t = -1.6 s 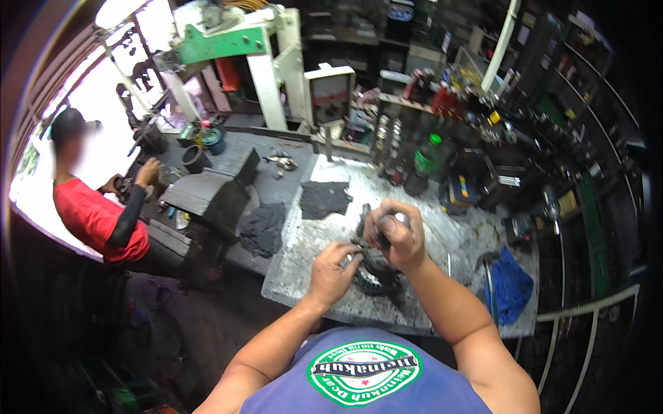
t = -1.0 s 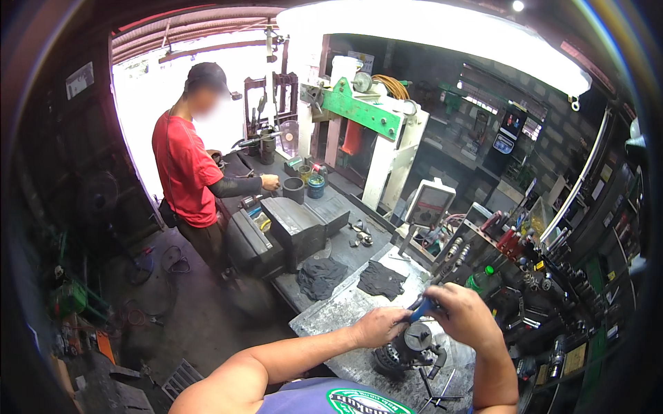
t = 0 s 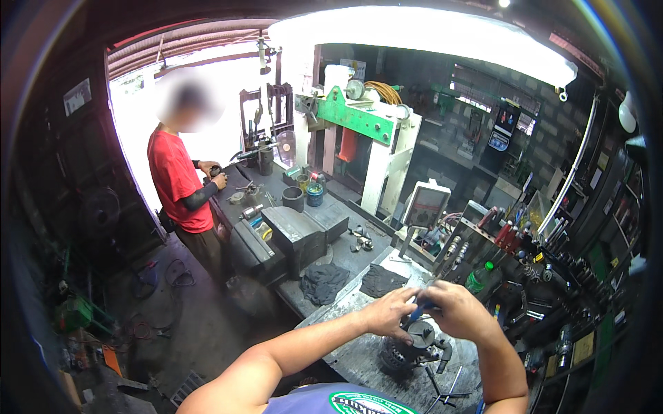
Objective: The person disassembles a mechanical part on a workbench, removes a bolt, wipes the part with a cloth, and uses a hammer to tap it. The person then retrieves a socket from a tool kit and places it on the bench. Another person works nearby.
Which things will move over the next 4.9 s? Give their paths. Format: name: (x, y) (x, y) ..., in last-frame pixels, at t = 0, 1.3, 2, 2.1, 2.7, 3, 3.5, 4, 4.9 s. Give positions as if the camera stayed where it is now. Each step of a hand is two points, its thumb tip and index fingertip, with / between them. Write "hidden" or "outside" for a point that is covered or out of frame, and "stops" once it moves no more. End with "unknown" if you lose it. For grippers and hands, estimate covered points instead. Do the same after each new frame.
alternator with vacuum pump and hoses: (412, 346) (399, 344) (395, 349) (395, 349) (406, 341) (412, 343) (403, 340) (401, 341) (395, 341)
blue-handled screwdriver: (420, 309) (425, 322) (419, 325) (421, 324) (428, 322) (430, 322) (431, 323) (436, 333) (429, 325)
left hand: (406, 342)/(422, 308) (399, 363)/(407, 330) (404, 362)/(408, 327) (403, 362)/(410, 327) (405, 361)/(413, 320) (407, 363)/(410, 323) (403, 361)/(411, 322) stops
right hand: (419, 315)/(420, 300) (421, 337)/(398, 320) (416, 330)/(413, 314) (420, 335)/(410, 321) (420, 329)/(412, 317) (442, 326)/(431, 309) (431, 342)/(414, 328) (430, 346)/(416, 337) (420, 335)/(404, 327)

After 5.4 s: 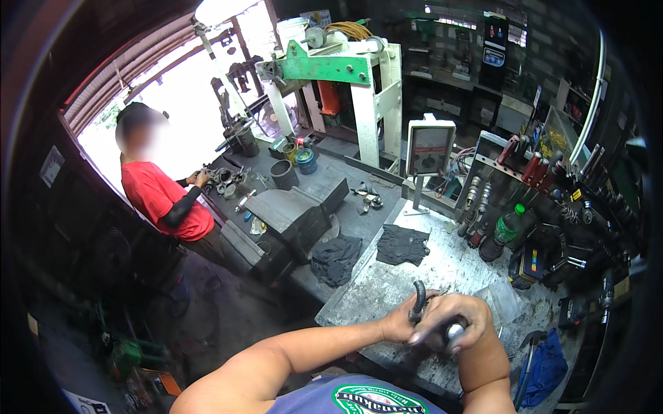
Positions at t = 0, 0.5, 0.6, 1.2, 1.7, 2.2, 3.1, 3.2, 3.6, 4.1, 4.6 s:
alternator with vacuum pump and hoses: (424, 310) (419, 311) (431, 315) (435, 318) (437, 319) (438, 317) (446, 313) (440, 314) (447, 313) (416, 312) (421, 315)
blue-handled screwdriver: (453, 331) (450, 327) (456, 324) (453, 331) (456, 340) (457, 338) (442, 325) (434, 333) (445, 320) (471, 331) (500, 308)
left hand: (431, 339)/(437, 295) (431, 337)/(435, 297) (432, 336)/(431, 295) (436, 337)/(432, 298) (436, 337)/(427, 296) (437, 338)/(431, 297) (422, 339)/(431, 306) (420, 337)/(427, 303) (422, 345)/(426, 306) (424, 334)/(415, 291) (417, 335)/(402, 287)
right hand: (449, 348)/(420, 338) (439, 348)/(409, 335) (438, 310)/(434, 297) (433, 320)/(438, 310) (439, 330)/(443, 316) (433, 324)/(435, 319) (420, 339)/(423, 332) (414, 351)/(416, 345) (426, 319)/(427, 319) (454, 335)/(466, 316) (496, 315)/(501, 307)

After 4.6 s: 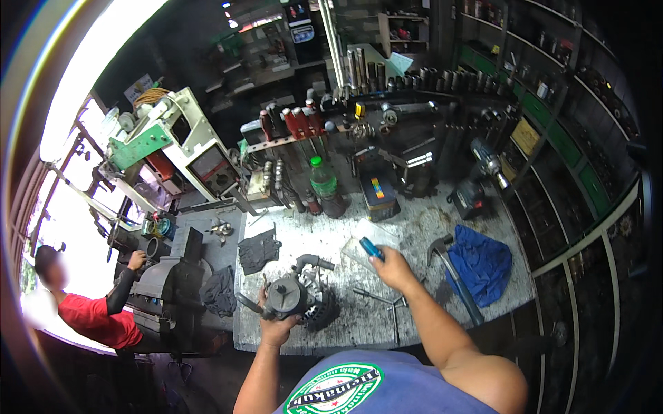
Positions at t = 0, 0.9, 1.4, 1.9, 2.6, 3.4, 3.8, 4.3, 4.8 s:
alternator with vacuum pump and hoses: (295, 298) (303, 297) (308, 295) (310, 296) (301, 297) (300, 298) (303, 296) (286, 318) (304, 321)
blue-handled screwdriver: (371, 248) (237, 117) (240, 119) (245, 120) (242, 129) stops
small metal socket: hidden hidden hidden hidden hidden hidden (338, 81) (268, 298) (264, 302)
left hand: (301, 317)/(267, 286) (316, 313)/(288, 282) (317, 315)/(294, 281) (318, 317)/(295, 280) (310, 315)/(285, 280) (311, 313)/(286, 278) (314, 312)/(290, 280) (291, 325)/(248, 302) (283, 312)/(275, 307)
right hand: (371, 256)/(376, 246) (245, 117)/(241, 91) (250, 118)/(248, 94) (261, 123)/(256, 107) (353, 88)/(363, 85) (359, 84)/(370, 79) (342, 95)/(340, 90) (285, 308)/(283, 302) (278, 311)/(275, 305)

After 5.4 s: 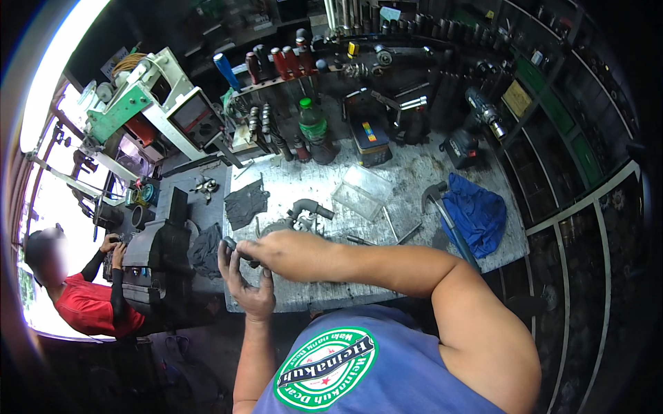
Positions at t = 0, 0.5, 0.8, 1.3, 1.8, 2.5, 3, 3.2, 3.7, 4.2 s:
alternator with vacuum pump and hoses: (285, 232) (291, 248) (291, 248) (296, 247) (299, 252) (304, 240) (310, 239) (307, 240) (313, 244) (296, 255)
large T-shaped socket wrench: (360, 241) (384, 253) (390, 224) (295, 202) (209, 230) (226, 219) (251, 204) (253, 204) (244, 208) (266, 231)
small metal socket: (249, 260) (259, 267) (262, 264) (279, 254) (280, 254) (225, 259) hidden hidden hidden hidden
left hand: (268, 265)/(241, 248) (261, 258)/(258, 256) (264, 258)/(260, 253) (282, 255)/(275, 248) (284, 254)/(275, 245) (308, 261)/(256, 223) (311, 259)/(266, 212) (311, 257)/(268, 217) (307, 259)/(269, 213) (276, 259)/(274, 248)
right hand: (268, 259)/(249, 245) (378, 258)/(384, 250) (385, 224)/(395, 220) (292, 215)/(286, 200) (215, 216)/(202, 204) (228, 229)/(223, 226) (251, 221)/(253, 208) (252, 226)/(251, 211) (251, 218)/(253, 208) (271, 231)/(267, 232)

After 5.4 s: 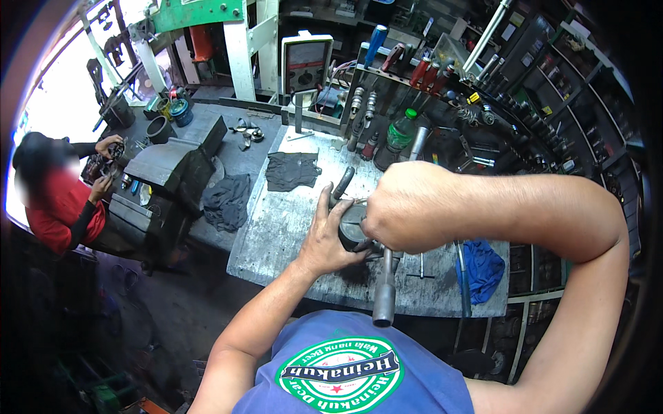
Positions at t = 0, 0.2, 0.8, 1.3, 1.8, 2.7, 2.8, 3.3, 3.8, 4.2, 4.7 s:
alternator with vacuum pump and hoses: (356, 232) (361, 232) (363, 243) (347, 234) (356, 247) (356, 251) (361, 250) (365, 254) (359, 248) (348, 249) (351, 244)
large T-shaped socket wrench: (394, 233) (409, 237) (413, 253) (389, 223) (419, 200) (410, 210) (403, 201) (399, 200) (397, 193) (395, 190) (466, 236)
left hand: (368, 252)/(351, 196) (359, 259)/(352, 199) (358, 259)/(349, 207) (347, 250)/(351, 205) (363, 237)/(382, 214) (367, 239)/(381, 216) (365, 236)/(379, 208) (371, 240)/(373, 214) (373, 241)/(373, 215) (369, 224)/(370, 212) (383, 253)/(400, 239)
right hand: (400, 234)/(398, 230) (402, 242)/(406, 235) (390, 248)/(403, 243) (393, 239)/(393, 229) (429, 204)/(422, 204) (405, 214)/(406, 213) (417, 208)/(417, 205) (406, 208)/(406, 198) (401, 194)/(403, 188) (390, 198)/(391, 191) (447, 232)/(445, 229)

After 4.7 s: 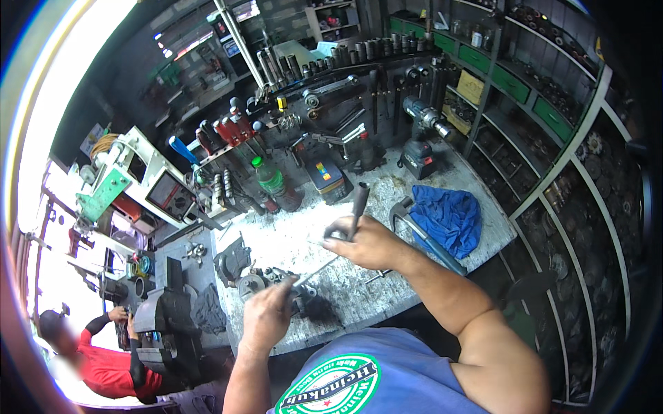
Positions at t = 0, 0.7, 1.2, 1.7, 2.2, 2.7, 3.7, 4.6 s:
large T-shaped socket wrench: (347, 236) (361, 104) (351, 121) (348, 127) (349, 120) stops
small metal socket: (293, 284) (274, 275) (276, 276) (276, 277) (275, 276) (275, 279) (334, 244) hidden
left hand: (288, 298)/(291, 280) (276, 285)/(274, 271) (277, 287)/(275, 272) (279, 288)/(275, 275) (277, 289)/(274, 275) (275, 288)/(272, 274) (278, 297)/(275, 290) (260, 289)/(261, 282)
right hand: (327, 246)/(330, 241) (347, 111)/(343, 109) (341, 130)/(341, 131) (333, 136)/(334, 135) (320, 148)/(319, 129) (325, 159)/(324, 143) (327, 249)/(330, 241) (429, 249)/(433, 238)

